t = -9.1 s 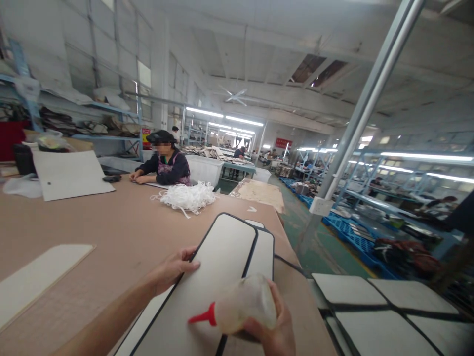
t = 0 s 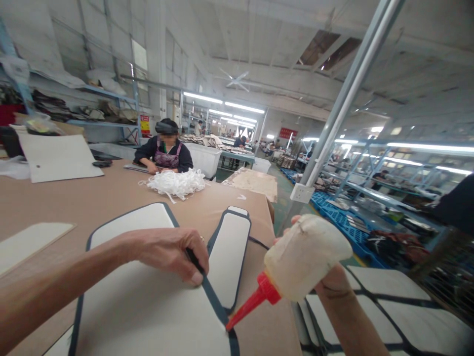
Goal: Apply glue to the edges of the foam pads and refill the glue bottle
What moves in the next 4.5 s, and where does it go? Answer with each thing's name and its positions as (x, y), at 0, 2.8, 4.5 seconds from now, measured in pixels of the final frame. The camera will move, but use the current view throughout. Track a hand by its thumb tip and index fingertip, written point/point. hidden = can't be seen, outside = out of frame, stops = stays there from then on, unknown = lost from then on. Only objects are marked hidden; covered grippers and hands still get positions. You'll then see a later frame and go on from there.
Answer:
glue bottle with red nozzle: (300, 260) (292, 270) hidden
white foam pad with dark border: (144, 302) (141, 304) (162, 288)
left hand: (204, 281)/(200, 292) (190, 239)/(182, 249) (186, 233)/(180, 240)
right hand: (316, 244)/(296, 220) (300, 276)/(294, 254) unknown

